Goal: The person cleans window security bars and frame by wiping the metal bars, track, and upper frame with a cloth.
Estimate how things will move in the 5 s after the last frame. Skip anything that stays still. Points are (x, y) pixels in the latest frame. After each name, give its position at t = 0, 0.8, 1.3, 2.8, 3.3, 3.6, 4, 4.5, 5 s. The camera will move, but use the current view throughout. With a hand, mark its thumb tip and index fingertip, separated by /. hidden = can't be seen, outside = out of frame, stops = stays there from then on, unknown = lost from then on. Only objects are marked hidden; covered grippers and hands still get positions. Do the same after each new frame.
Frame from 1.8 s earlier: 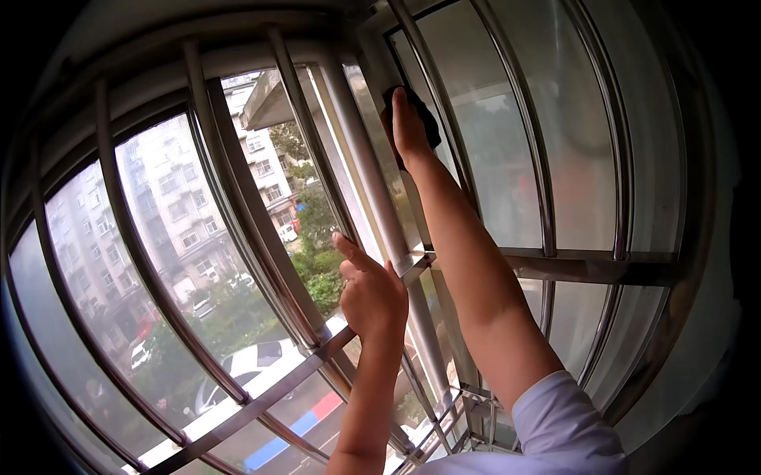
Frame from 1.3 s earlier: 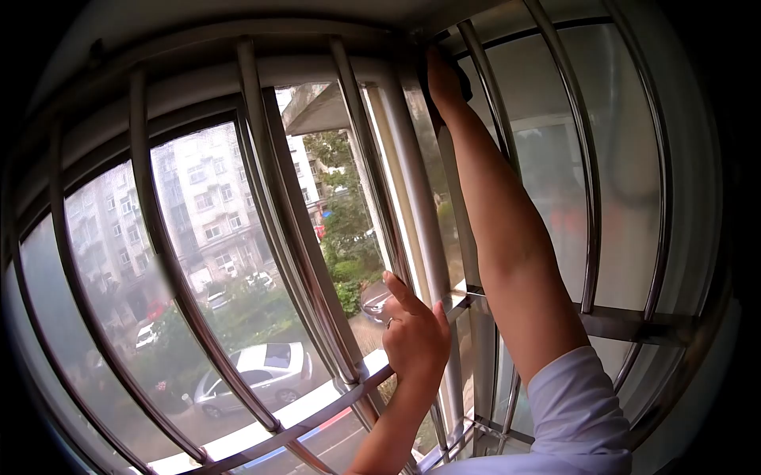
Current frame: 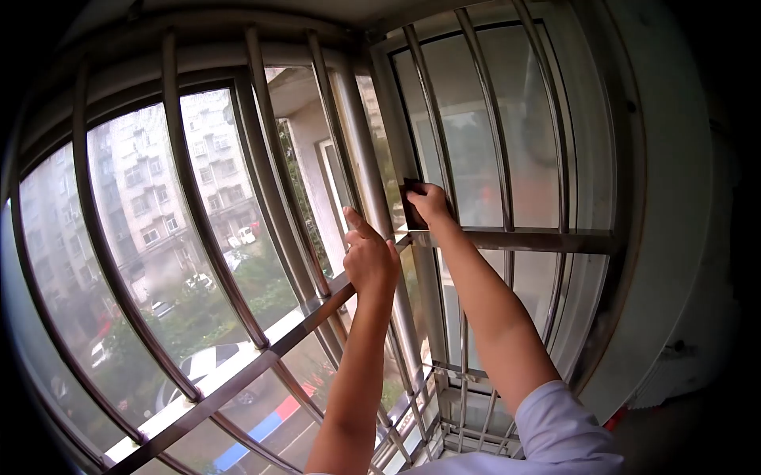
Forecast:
dark brown cleaning cloth: (413, 204) (450, 237) (436, 205) (384, 51) (435, 29) (382, 54) (400, 45) (389, 62) (402, 90)
left hand: (390, 243)/(341, 212) (406, 230)/(382, 203) (426, 181)/(390, 177) (383, 44)/(379, 41) (448, 51)/(455, 35) (406, 54)/(395, 44) (429, 50)/(424, 37) (404, 64)/(394, 46) (417, 92)/(399, 71)
right hand: (405, 188)/(405, 188) (458, 219)/(446, 196) (501, 160)/(500, 133) (483, 164)/(486, 160) stops

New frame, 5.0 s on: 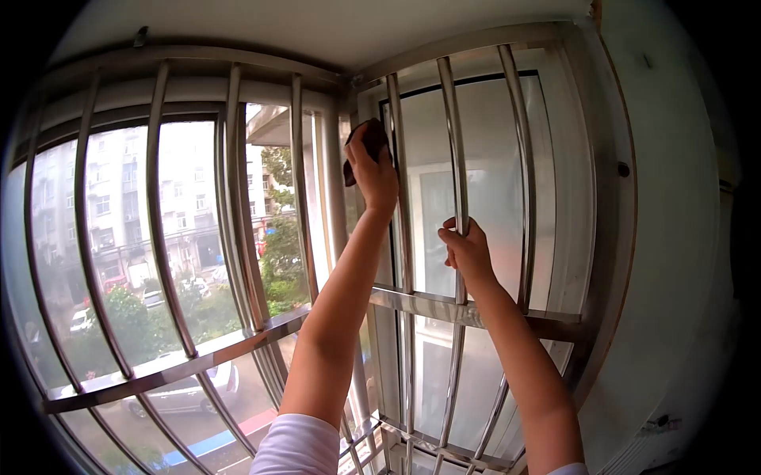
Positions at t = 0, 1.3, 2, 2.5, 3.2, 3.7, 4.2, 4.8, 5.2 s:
dark brown cleaning cloth: (367, 145) (268, 219) (161, 281) (56, 344) (86, 335) (352, 272) (437, 171) (416, 107) (400, 110)
left hand: (384, 148)/(366, 125) (308, 233)/(291, 194) (207, 290)/(184, 252) (85, 366)/(50, 330) (112, 346)/(74, 302) (349, 269)/(333, 255) (434, 163)/(422, 149) (429, 101)/(407, 91) (432, 90)/(416, 77)
right hand: (441, 230)/(446, 228) (441, 224)/(443, 217) (442, 212)/(445, 206) (442, 215)/(446, 214) (452, 214)/(452, 204) (443, 232)/(449, 227) (443, 232)/(447, 230) (453, 261)/(472, 227) (454, 265)/(475, 227)

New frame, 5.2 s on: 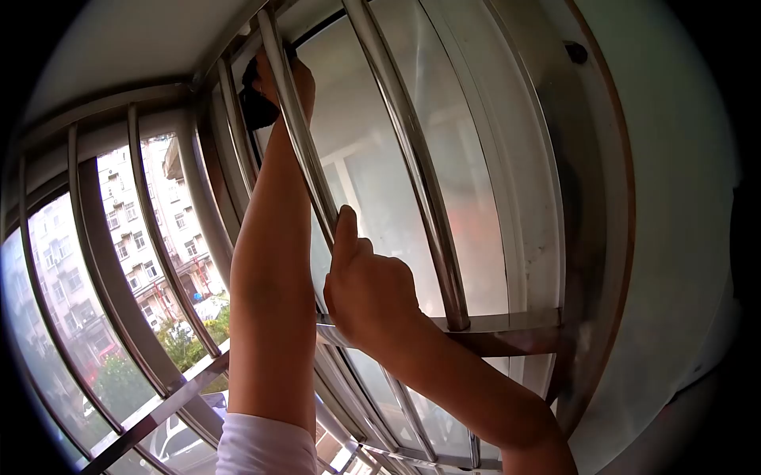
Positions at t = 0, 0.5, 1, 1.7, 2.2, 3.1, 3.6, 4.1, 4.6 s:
dark brown cleaning cloth: (259, 95) (307, 18) outside (330, 8) outside (285, 78) (222, 73) (329, 18) outside
left hand: (291, 57)/(269, 50) (331, 39)/(328, 14) (374, 25)/outside (366, 13)/outside (403, 8)/outside (309, 73)/(302, 48) (225, 74)/(200, 58) (344, 23)/(315, 6) (400, 1)/outside
right hand: (343, 278)/(355, 216) (355, 280)/(355, 215) stops

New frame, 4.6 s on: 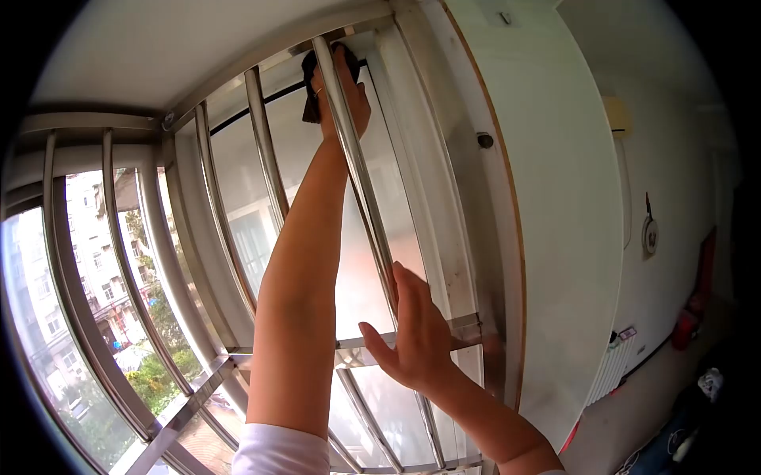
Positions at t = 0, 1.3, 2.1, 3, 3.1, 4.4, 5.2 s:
dark brown cleaning cloth: (327, 74) (343, 120) (245, 202) (80, 145) (78, 149) (147, 144) (81, 143)
left hand: (361, 81)/(344, 45) (365, 134)/(375, 107) (222, 202)/(209, 163) (90, 173)/(100, 135) (88, 169)/(101, 133) (156, 156)/(153, 151) (88, 155)/(95, 130)
right hand: (368, 324)/(400, 266) (391, 303)/(428, 248) (384, 304)/(395, 268) (388, 301)/(397, 263) (387, 300)/(397, 262) (388, 303)/(399, 262) (239, 373)/(225, 332)

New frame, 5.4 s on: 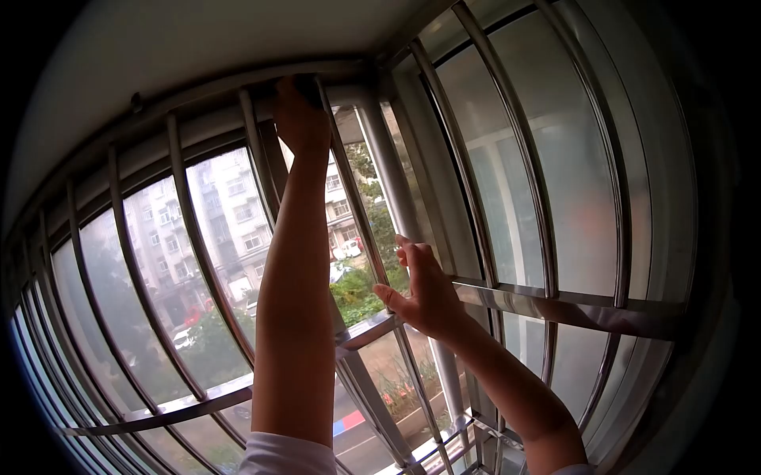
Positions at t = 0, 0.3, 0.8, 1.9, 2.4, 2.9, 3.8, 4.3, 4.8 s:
dark brown cleaning cloth: (303, 89) (304, 85) (307, 110) (207, 119) (205, 122) (203, 131) (146, 154) (145, 155) (137, 160)
left hand: (305, 99)/(295, 77) (311, 90)/(308, 75) (335, 126)/(336, 114) (216, 137)/(216, 109) (227, 143)/(232, 112) (232, 139)/(230, 123) (160, 154)/(164, 125) (153, 168)/(151, 154) (149, 176)/(152, 165)
right hand: (381, 287)/(398, 241) (362, 268)/(380, 240) (367, 271)/(366, 259) stops

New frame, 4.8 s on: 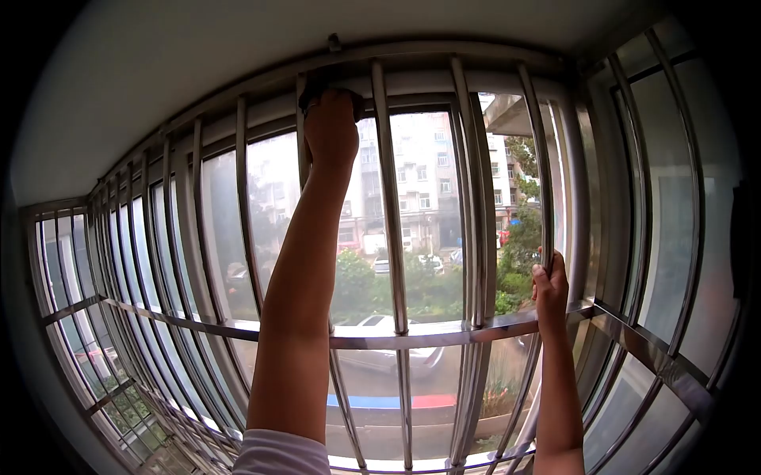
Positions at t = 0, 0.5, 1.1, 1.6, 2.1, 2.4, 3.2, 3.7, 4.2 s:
dark brown cleaning cloth: (331, 95) (317, 104) (385, 78) (422, 72) (439, 104) (419, 118) (542, 152) (485, 99) (494, 98)
left hand: (341, 112)/(346, 103) (333, 115)/(333, 109) (393, 87)/(405, 70) (414, 86)/(416, 76) (439, 107)/(440, 99) (411, 115)/(416, 106) (433, 161)/(400, 110) (388, 183)/(403, 181) (393, 189)/(402, 180)
right hand: (536, 267)/(538, 256) (536, 267)/(538, 257) (538, 267)/(540, 257) (538, 266)/(540, 260) (537, 268)/(539, 258) (537, 267)/(540, 256) (545, 170)/(550, 133) (498, 112)/(474, 99) (496, 107)/(489, 97)

